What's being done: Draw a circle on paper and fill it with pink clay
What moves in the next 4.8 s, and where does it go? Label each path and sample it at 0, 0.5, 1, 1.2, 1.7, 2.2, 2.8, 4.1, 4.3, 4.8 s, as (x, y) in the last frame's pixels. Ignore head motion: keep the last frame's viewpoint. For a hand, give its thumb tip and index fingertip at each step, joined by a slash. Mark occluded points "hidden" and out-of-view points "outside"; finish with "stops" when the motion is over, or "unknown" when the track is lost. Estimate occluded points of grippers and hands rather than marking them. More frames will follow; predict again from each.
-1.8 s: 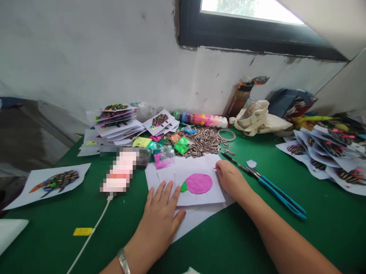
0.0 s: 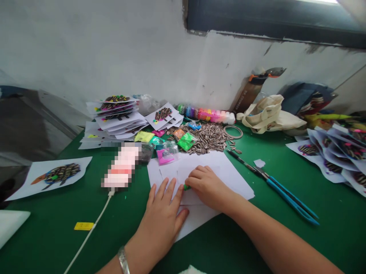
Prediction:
right hand: (190, 186)/(187, 188) (190, 186)/(187, 188) (190, 185)/(187, 188) (190, 186)/(187, 188) (190, 185)/(187, 188) (191, 185)/(186, 188) (191, 184)/(187, 187) (195, 188)/(191, 193) stops

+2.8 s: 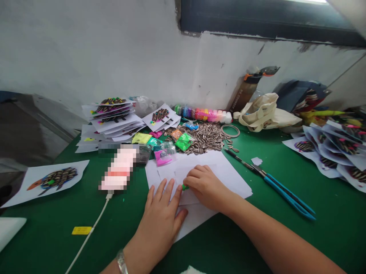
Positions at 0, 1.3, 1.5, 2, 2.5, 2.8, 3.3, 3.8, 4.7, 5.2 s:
right hand: (189, 184)/(186, 188) (193, 189)/(189, 193) (192, 189)/(191, 194) (194, 189)/(189, 192) (195, 191)/(188, 194) (193, 184)/(187, 186) (187, 185)/(183, 190) (187, 184)/(186, 189) stops

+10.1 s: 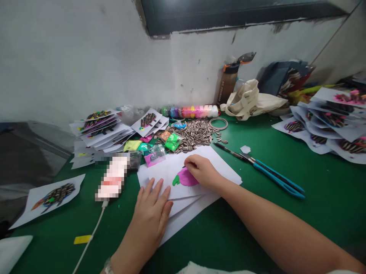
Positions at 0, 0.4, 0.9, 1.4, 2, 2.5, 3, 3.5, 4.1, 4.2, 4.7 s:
single sunflower seed: (184, 167) (184, 167) (184, 167) (184, 167) (184, 167) (184, 168) (184, 168) (184, 167) (183, 167) (184, 167) (196, 151)
left hand: (168, 203)/(172, 188) (170, 195)/(175, 185) (178, 197)/(180, 182) (178, 197)/(179, 178) (178, 198)/(177, 177) (177, 200)/(178, 180) (177, 200)/(178, 181) (177, 199)/(180, 182) (177, 198)/(181, 183) (177, 198)/(181, 181) (177, 199)/(179, 180)

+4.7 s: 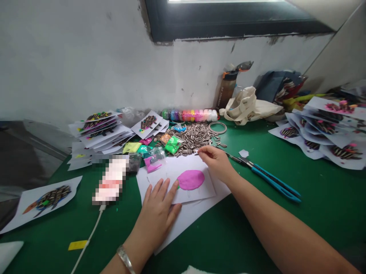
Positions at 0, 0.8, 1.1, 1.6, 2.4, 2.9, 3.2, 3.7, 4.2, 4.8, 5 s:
single sunflower seed: (196, 154) (196, 162) stops
left hand: (177, 203)/(179, 183) (193, 204)/(193, 182) (193, 205)/(191, 181) (194, 205)/(191, 182) (192, 205)/(191, 181) (182, 201)/(179, 180) (182, 200)/(180, 180) stops
right hand: (201, 154)/(197, 155) (202, 159)/(197, 158) (206, 188)/(198, 173) (205, 204)/(197, 181) (193, 191)/(189, 173) (186, 205)/(179, 183) (186, 202)/(179, 181) (179, 199)/(175, 177) (179, 199)/(177, 176) (183, 189)/(183, 173) (184, 187)/(183, 171)

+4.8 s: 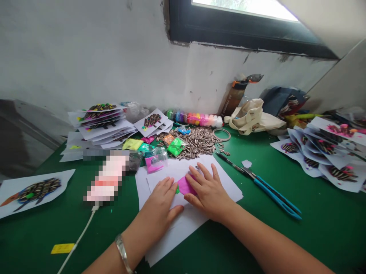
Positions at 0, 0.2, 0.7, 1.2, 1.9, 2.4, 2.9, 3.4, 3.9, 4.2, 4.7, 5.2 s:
white paper card with pink and green clay: (187, 186) (187, 186) (187, 186) (187, 186) (187, 186) (187, 186) (186, 186) (189, 186) (188, 187) (188, 187) (187, 189) (181, 195)
left hand: (179, 205)/(180, 184) (179, 205)/(180, 185) (179, 205)/(179, 184) (180, 205)/(179, 186) (181, 203)/(180, 183) (180, 204)/(180, 184) (179, 205)/(180, 185) (178, 199)/(179, 182) (166, 178)/(169, 172) (171, 173)/(173, 171) (174, 181)/(177, 184) (178, 186)/(179, 189)
right hand: (185, 195)/(185, 177) (186, 192)/(186, 175) (208, 166)/(202, 162) (201, 164)/(199, 168) (200, 181)/(196, 181) (198, 181)/(194, 177) (195, 185)/(191, 179) (202, 173)/(197, 178) (201, 176)/(196, 179) (200, 177)/(195, 179) (179, 161)/(175, 165) (143, 153)/(143, 158)

